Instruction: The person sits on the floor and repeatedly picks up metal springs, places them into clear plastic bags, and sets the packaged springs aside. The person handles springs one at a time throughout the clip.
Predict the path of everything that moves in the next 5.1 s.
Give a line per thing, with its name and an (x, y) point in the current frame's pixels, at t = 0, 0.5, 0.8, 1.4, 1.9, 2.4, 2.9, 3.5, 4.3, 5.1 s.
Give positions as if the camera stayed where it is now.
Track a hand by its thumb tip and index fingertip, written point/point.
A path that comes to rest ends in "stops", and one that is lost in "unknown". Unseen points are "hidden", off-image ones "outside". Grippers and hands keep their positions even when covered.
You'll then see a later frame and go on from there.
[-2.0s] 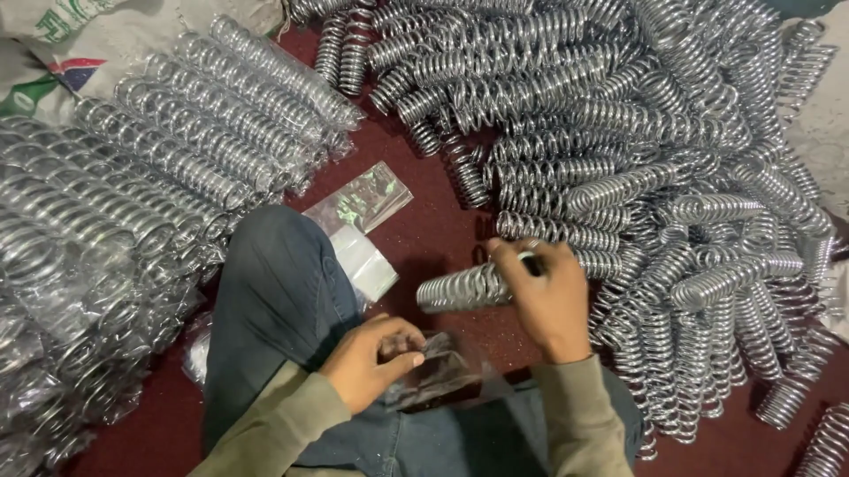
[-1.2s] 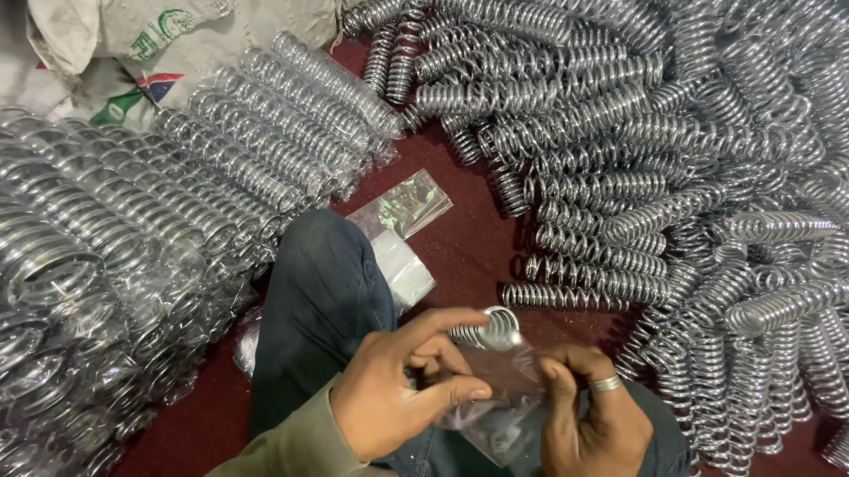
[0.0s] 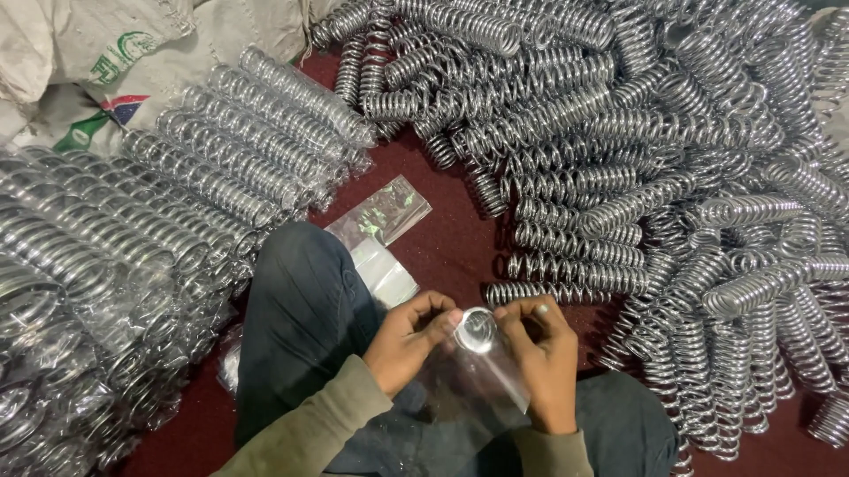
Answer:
silver coil spring: (467, 331) (448, 330) (464, 327) (465, 337) (443, 355) (203, 105) (179, 171) stops
clear plastic bag: (478, 378) (445, 331) (460, 324) (462, 334) (443, 355) (203, 105) (179, 171) stops
silver coil spring: (550, 293) (550, 293) (550, 293) (550, 293) (550, 293) (550, 293) (553, 282) (472, 317) (481, 325) (481, 325)
clear plastic bag: (381, 215) (381, 215) (381, 215) (381, 215) (381, 215) (381, 215) (381, 215) (389, 182) (477, 417) (460, 392)
clear plastic bag: hidden hidden hidden hidden hidden hidden hidden (391, 185) (475, 421) (627, 426)
left hand: (458, 316)/(457, 319) (419, 316)/(418, 320) (437, 348)/(438, 303) (459, 411)/(453, 346) (504, 399)/(515, 377) (255, 191)/(276, 156) (312, 226)/(294, 195) (380, 200)/(369, 168) (477, 388)/(486, 364) (466, 295)/(466, 307)
right hand: (505, 317)/(503, 319) (459, 327)/(459, 324) (453, 363)/(457, 347) (488, 362)/(476, 352) (511, 376)/(504, 327) (488, 367)/(496, 351) (492, 250)/(527, 235) (472, 298)/(502, 291) (511, 380)/(514, 376) (500, 308)/(486, 309)

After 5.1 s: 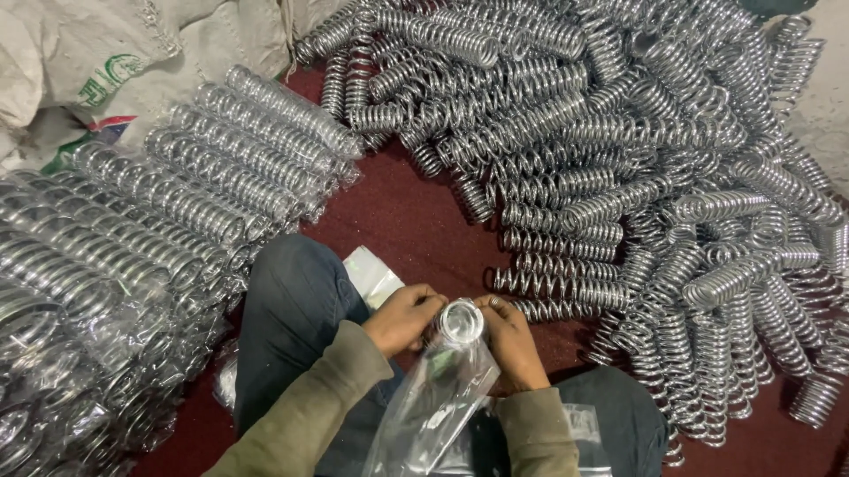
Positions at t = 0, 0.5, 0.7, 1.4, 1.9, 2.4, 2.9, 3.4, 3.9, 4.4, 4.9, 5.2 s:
silver coil spring: (458, 325) (453, 335) (447, 343) (446, 360) (433, 329) (181, 159) (187, 170) stops
clear plastic bag: (435, 397) (464, 333) (452, 334) (444, 360) (433, 329) (181, 159) (187, 170) stops
silver coil spring: (557, 288) (557, 288) (557, 288) (557, 288) (557, 288) (557, 288) (546, 289) (457, 315) (448, 320) stops
clear plastic bag: (564, 431) (564, 431) (564, 431) (564, 431) (564, 431) (564, 431) (470, 386) (467, 389) (441, 395) (438, 405) (383, 437) (501, 461)
left hand: (442, 302)/(443, 314) (412, 338)/(425, 313) (431, 362)/(432, 321) (436, 358)/(473, 346) (458, 360)/(452, 324) (275, 217)/(251, 179) (410, 404)/(388, 372) (425, 375)/(399, 355) (423, 406)/(418, 378) (461, 412)/(451, 392) (242, 373)/(324, 409) (512, 431)/(518, 414)
right hand: (474, 312)/(461, 315) (458, 340)/(464, 328) (454, 356)/(453, 330) (440, 379)/(427, 371) (460, 366)/(472, 327) (453, 356)/(469, 323) (478, 288)/(505, 257) (481, 298)/(465, 289) (405, 413)/(418, 326) (440, 409)/(442, 399) (563, 395)/(547, 395) (537, 401)/(542, 403)

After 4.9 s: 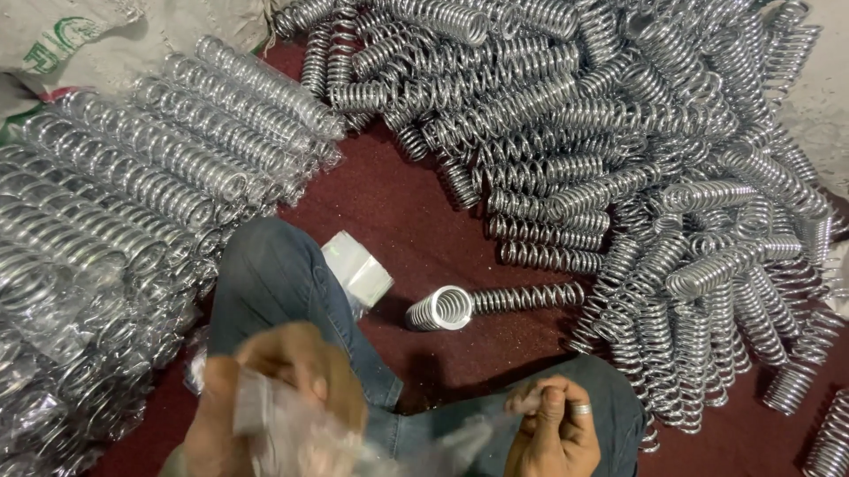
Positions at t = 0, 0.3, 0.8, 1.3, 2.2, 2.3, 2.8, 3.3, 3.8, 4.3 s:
silver coil spring: (439, 310) (439, 310) (439, 310) (439, 310) (447, 308) (457, 310) (461, 292) (471, 337) (459, 340) (200, 122)
clear plastic bag: (371, 431) (490, 454) (410, 426) (354, 424) (422, 330) (460, 306) (469, 285) (481, 337) (466, 339) (202, 121)
left hand: (218, 368)/(308, 405) (504, 425)/(511, 407) (450, 374)/(467, 378) (433, 392)/(458, 429) (421, 294)/(418, 288) (425, 290)/(419, 303) (445, 336)/(442, 309) (496, 346)/(507, 321) (460, 361)/(466, 342) (291, 170)/(242, 131)
right hand: (556, 388)/(540, 388) (531, 395)/(535, 396) (489, 392)/(479, 391) (475, 387)/(478, 405) (464, 318)/(462, 318) (466, 327)/(463, 319) (438, 353)/(446, 320) (468, 350)/(468, 344) (468, 351)/(483, 311) (529, 305)/(543, 306)

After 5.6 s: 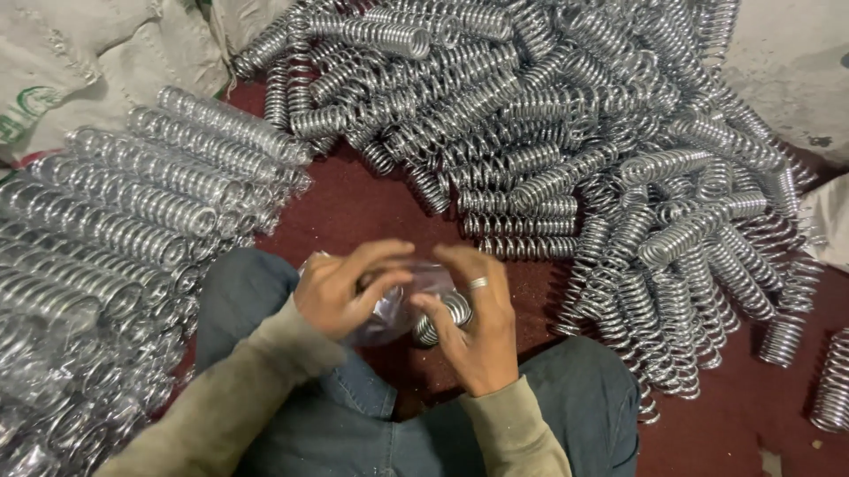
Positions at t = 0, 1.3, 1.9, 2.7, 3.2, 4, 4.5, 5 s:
silver coil spring: (444, 318) (444, 318) (466, 324) (479, 329) (451, 364) (213, 150) (188, 175) (188, 175)
clear plastic bag: (391, 298) (461, 351) (488, 309) (478, 332) (452, 363) (213, 150) (188, 175) (188, 175)
silver coil spring: (618, 252) (618, 252) (618, 252) (618, 252) (618, 252) (626, 264) (527, 305) (452, 347)
clear plastic bag: hidden hidden hidden hidden hidden hidden (320, 268) (408, 306)
left hand: (404, 282)/(405, 247) (455, 295)/(456, 306) (431, 317)/(426, 325) (458, 378)/(460, 341) (470, 390)/(473, 350) (304, 216)/(300, 182) (315, 272)/(310, 263) (414, 284)/(392, 268)
right hand: (415, 299)/(438, 253) (488, 299)/(477, 306) (469, 333)/(472, 325) (470, 360)/(458, 346) (453, 377)/(458, 335) (577, 324)/(602, 288) (524, 283)/(542, 293) (446, 316)/(481, 286)

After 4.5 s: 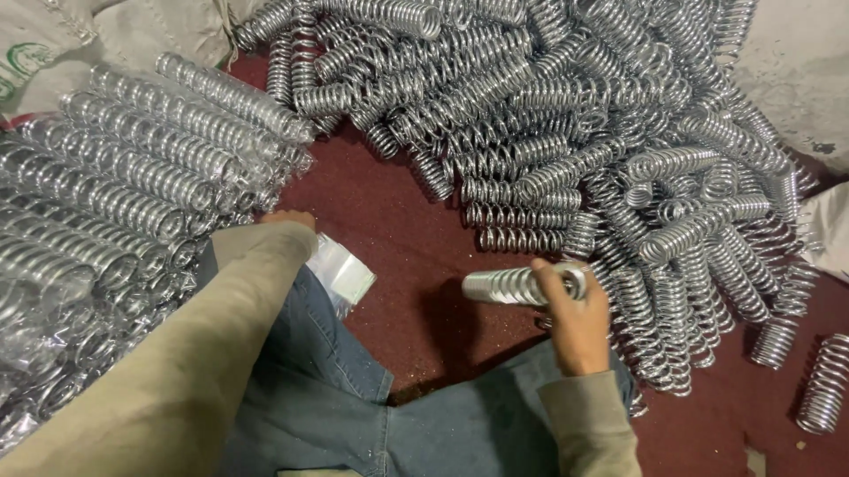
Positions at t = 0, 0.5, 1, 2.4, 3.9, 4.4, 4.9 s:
silver coil spring: (524, 285) (450, 317) (450, 317) (450, 317) (450, 317) (435, 325) (440, 331)
clear plastic bag: (312, 245) (404, 283) (451, 423) (431, 379) (434, 374) (426, 317) (443, 319)
left hand: (307, 248)/(302, 239) (411, 258)/(388, 241) (479, 393)/(478, 377) (427, 297)/(432, 308) (399, 336)/(404, 337) (399, 327)/(386, 322) (429, 349)/(429, 316)
right hand: (521, 265)/(537, 277) (443, 291)/(479, 263) (500, 379)/(490, 387) (463, 309)/(449, 317) (427, 308)/(427, 309) (432, 321)/(437, 308) (434, 359)/(437, 329)

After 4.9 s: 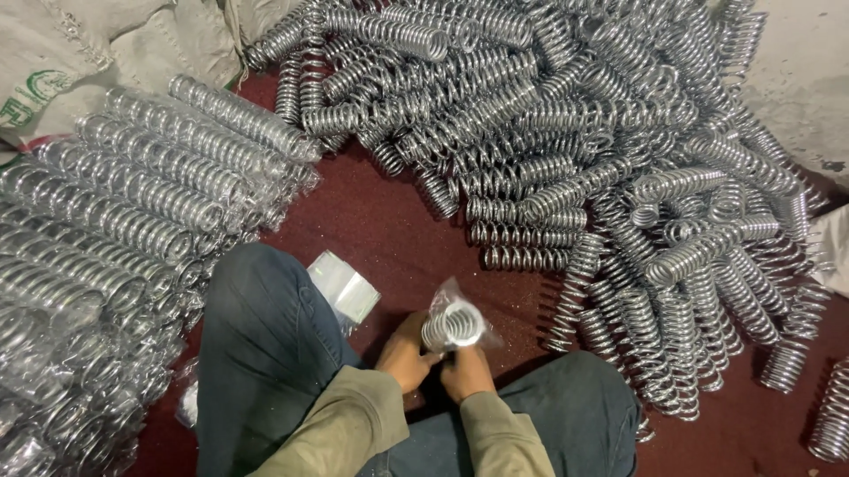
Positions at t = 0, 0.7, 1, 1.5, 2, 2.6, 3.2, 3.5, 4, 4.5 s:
silver coil spring: (452, 327) (439, 368) (437, 387) (205, 103) (220, 109) stops
clear plastic bag: (454, 318) (441, 369) (440, 388) (205, 103) (220, 109) stops
silver coil spring: (573, 291) (573, 291) (573, 291) (573, 291) (527, 275) (430, 304) (441, 313) (441, 313) (441, 313) (451, 310)
clear plastic bag: hidden hidden hidden hidden hidden (310, 240) (404, 373) (435, 430) (439, 382) (428, 304)
left hand: (438, 350)/(438, 318) (464, 382)/(465, 385) (460, 401)/(449, 372) (289, 158)/(255, 102) (317, 257)/(306, 249) (306, 223)/(300, 218) (392, 337)/(436, 349) (445, 379)/(449, 375) (455, 308)/(452, 313) (423, 318)/(421, 320)
right hand: (443, 361)/(446, 331) (451, 387)/(456, 379) (455, 385)/(458, 334) (531, 349)/(548, 328) (492, 282)/(527, 273) (426, 289)/(438, 282) (488, 295)/(474, 301) (467, 359)/(467, 374) (488, 321)/(483, 325) (460, 316)/(454, 318)

